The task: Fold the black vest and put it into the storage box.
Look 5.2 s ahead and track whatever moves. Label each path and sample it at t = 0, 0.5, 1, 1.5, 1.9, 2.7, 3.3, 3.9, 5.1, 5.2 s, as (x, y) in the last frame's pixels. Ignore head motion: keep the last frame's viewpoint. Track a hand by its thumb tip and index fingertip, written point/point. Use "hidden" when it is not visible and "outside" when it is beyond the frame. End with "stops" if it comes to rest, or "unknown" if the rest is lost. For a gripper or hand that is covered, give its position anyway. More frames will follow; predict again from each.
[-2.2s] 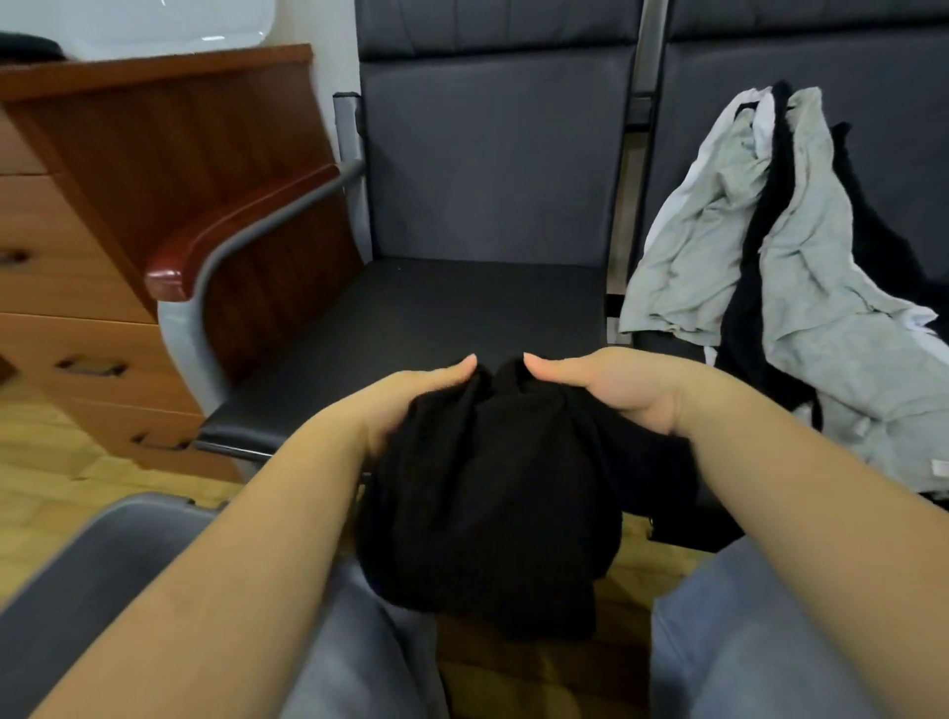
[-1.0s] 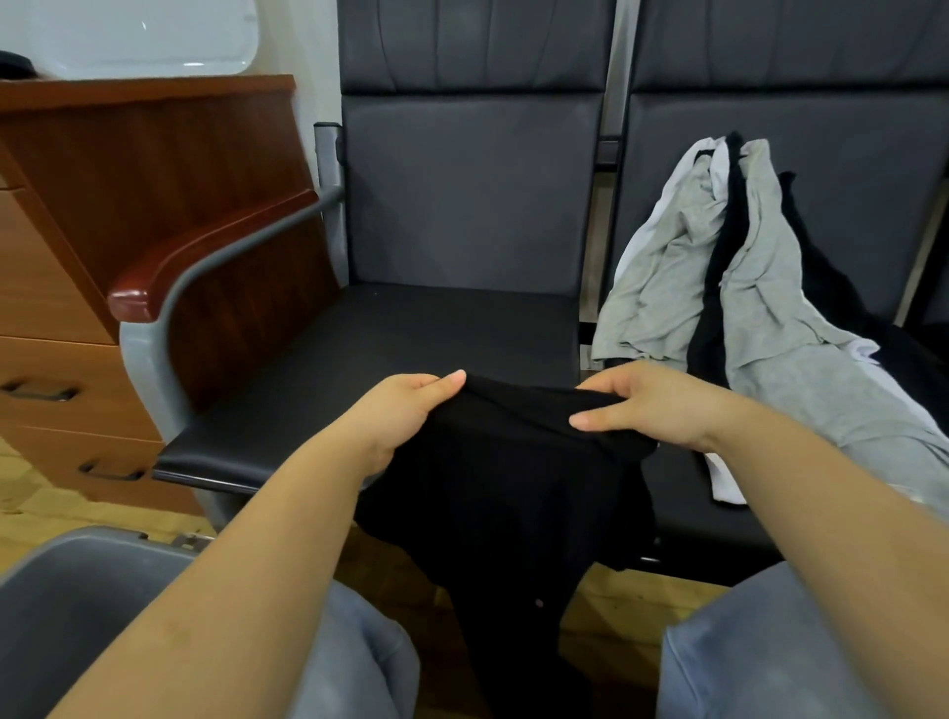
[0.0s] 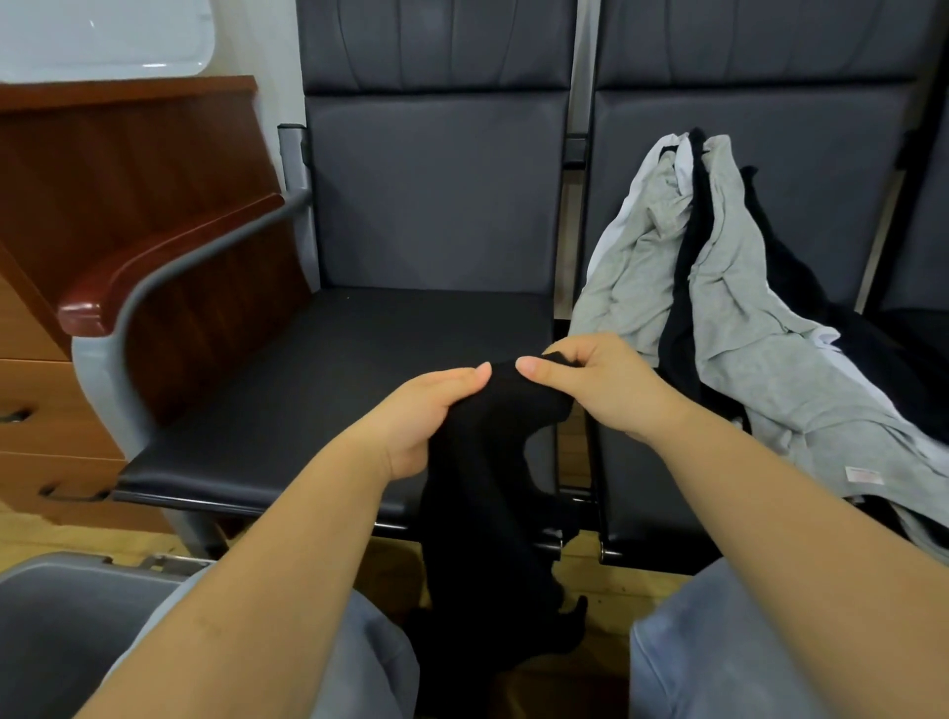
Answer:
black vest: (482, 541) (487, 559) (478, 541) (437, 529) (486, 582) (518, 567) (481, 530) (463, 513) (449, 445) (449, 451)
left hand: (491, 370)/(515, 383) (482, 361)/(480, 376) (472, 407)/(470, 404) (461, 423)/(470, 433) (368, 464)/(370, 472) (350, 332)/(388, 311) (349, 378)/(345, 331) (424, 415)/(391, 381) (408, 345)/(392, 367) (409, 365)/(393, 364)
right hand: (515, 358)/(531, 390) (529, 350)/(500, 336) (549, 314)/(516, 268) (613, 320)/(603, 297) (623, 359)/(626, 388) (674, 286)/(637, 326) (606, 299)/(610, 345) (491, 406)/(520, 361) (475, 342)/(490, 342) (477, 352)/(492, 360)

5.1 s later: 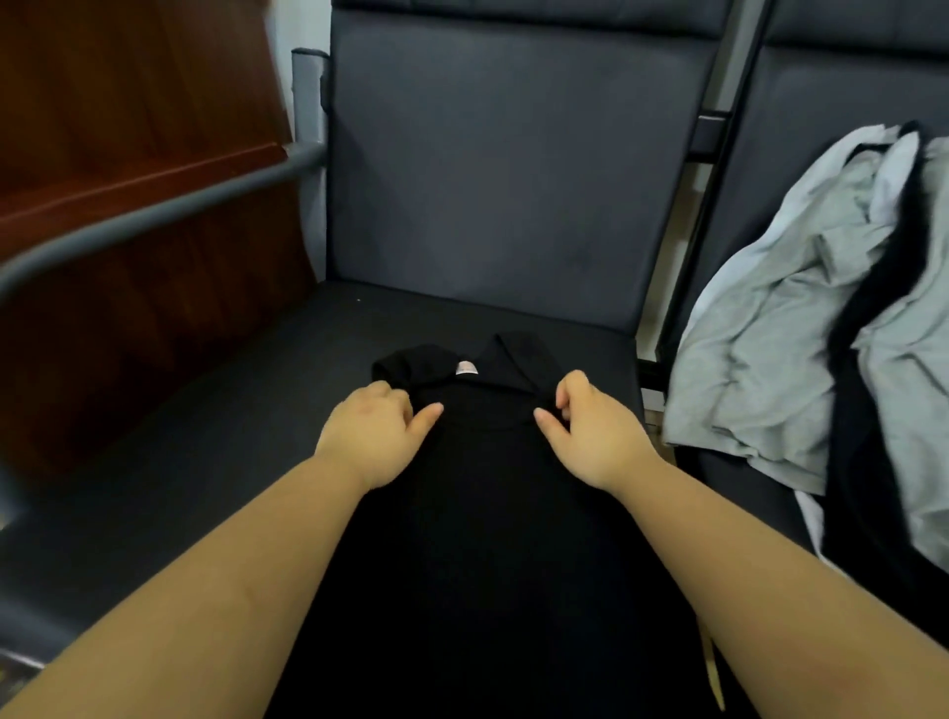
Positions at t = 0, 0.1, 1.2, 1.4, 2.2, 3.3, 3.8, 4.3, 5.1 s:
black vest: (482, 571) (481, 584) (465, 649) (465, 653) outside (539, 713) outside outside outside
left hand: (437, 400)/(409, 428) (435, 434)/(410, 422) (298, 530)/(240, 550) (302, 504)/(256, 520) (169, 564)/(147, 568) (537, 460)/(566, 493) (499, 565)/(463, 600) (377, 486)/(384, 507) (325, 455)/(316, 475)
right hand: (536, 407)/(559, 409) (541, 427)/(561, 443) (611, 526)/(654, 482) (602, 519)/(654, 496) (733, 606)/(754, 637) (553, 447)/(557, 467) (736, 430)/(735, 446) (684, 674)/(654, 646) (825, 666)/(858, 653)

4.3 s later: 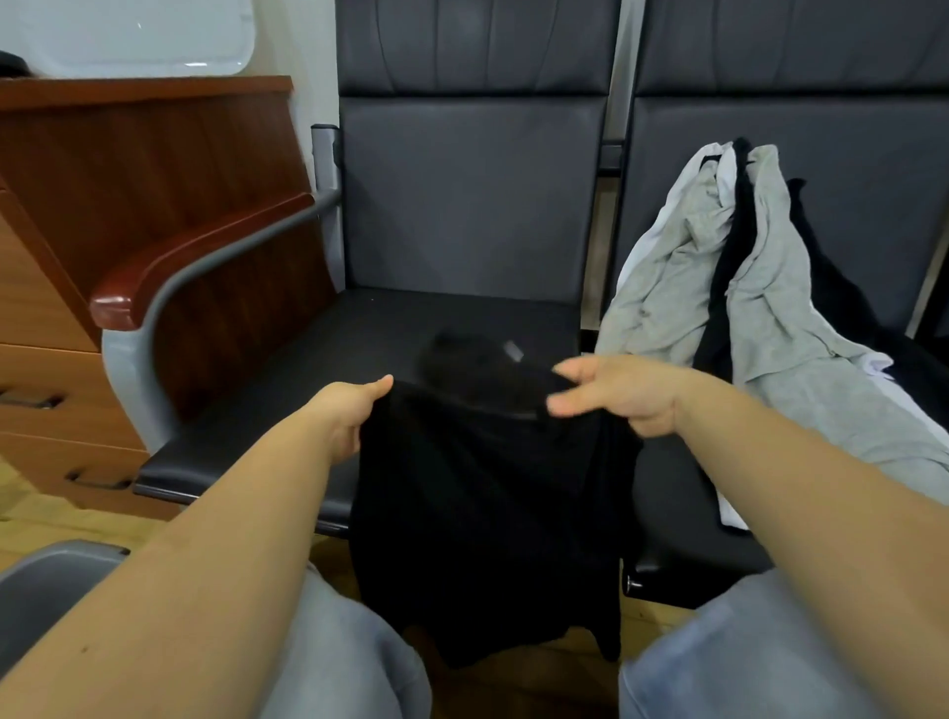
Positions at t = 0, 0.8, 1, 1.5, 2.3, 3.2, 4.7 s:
black vest: (486, 504) (479, 533) (470, 530) (461, 543) (438, 493) (447, 477) (423, 402)
left hand: (396, 383)/(401, 402) (365, 369)/(358, 390) (339, 367)/(341, 386) (294, 365)/(288, 392) (152, 322)/(161, 288) (188, 341)/(186, 304) (213, 326)/(226, 300)
right hand: (542, 414)/(529, 407) (643, 441)/(671, 442) (661, 439)/(660, 429) (648, 330)/(677, 359) (749, 284)/(735, 276) (712, 291)/(700, 265) (638, 298)/(624, 286)

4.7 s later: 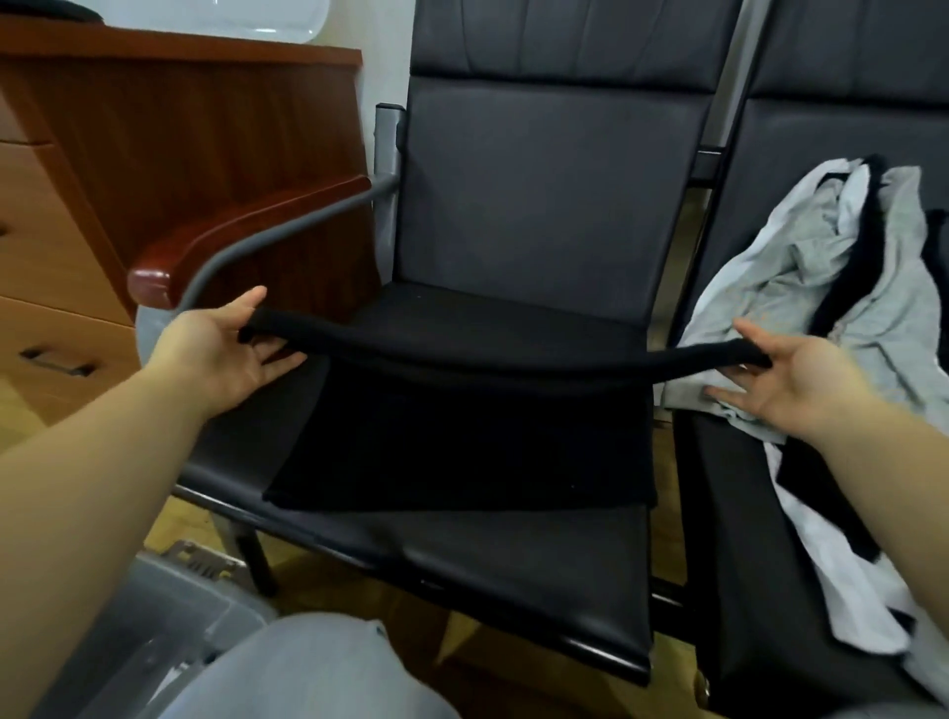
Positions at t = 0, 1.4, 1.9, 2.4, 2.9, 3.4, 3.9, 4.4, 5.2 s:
black vest: (474, 430) (467, 463) (486, 488) (476, 508) (567, 489) (587, 490) (567, 487) (462, 502) (484, 500)
left hand: (253, 317)/(271, 288) (275, 470)/(287, 493) (254, 453)/(254, 464) (339, 352)/(340, 358) (564, 344)/(560, 351) (599, 400)/(586, 409) (578, 455)/(541, 403) (467, 453)/(457, 413) (490, 399)/(487, 405)
right hand: (743, 337)/(728, 321) (282, 499)/(285, 479) (237, 482)/(236, 480) (435, 429)/(440, 456) (664, 470)/(661, 474) (650, 492)/(662, 499) (622, 482)/(637, 469) (514, 509)/(516, 492) (522, 524)/(499, 473)

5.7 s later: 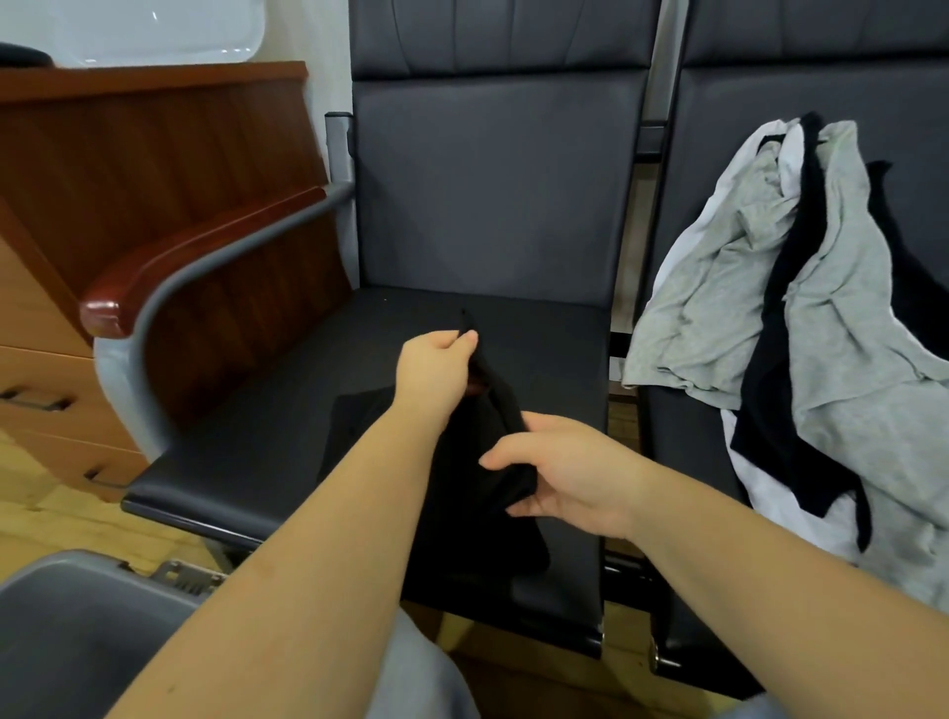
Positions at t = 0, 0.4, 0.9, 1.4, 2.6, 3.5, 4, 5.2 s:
black vest: (452, 489) (469, 489) (429, 488) (434, 487) (327, 437) outside outside outside
left hand: (471, 335)/(478, 348) (507, 409)/(507, 394) (380, 446)/(318, 427) (357, 447)/(335, 431) (255, 480)/(249, 393) outside outside outside
right hand: (482, 463)/(461, 439) (539, 482)/(551, 474) (491, 467)/(533, 455) (496, 454)/(522, 410) (429, 396)/(407, 335) (37, 514)/outside outside outside

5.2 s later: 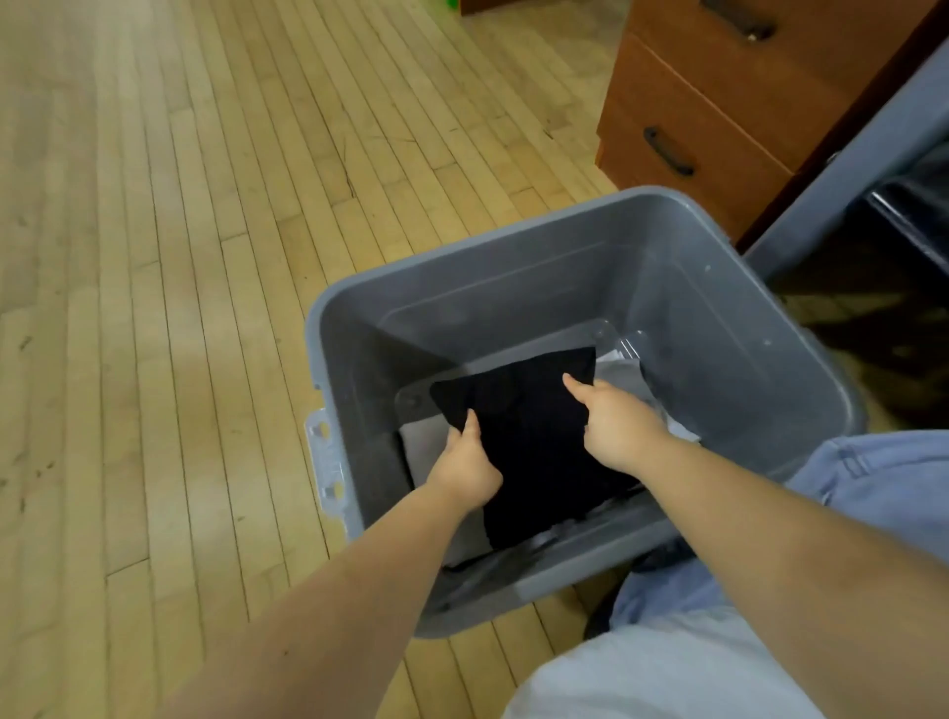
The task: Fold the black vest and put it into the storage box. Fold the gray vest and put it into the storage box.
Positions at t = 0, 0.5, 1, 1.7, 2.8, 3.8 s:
black vest: (531, 445) (488, 467) (519, 491) hidden hidden hidden
left hand: (495, 469)/(465, 399) (442, 473)/(431, 438) (534, 413)/(530, 381) outside unknown
right hand: (604, 428)/(566, 366) (546, 464)/(518, 407) (596, 415)/(565, 394) outside unknown

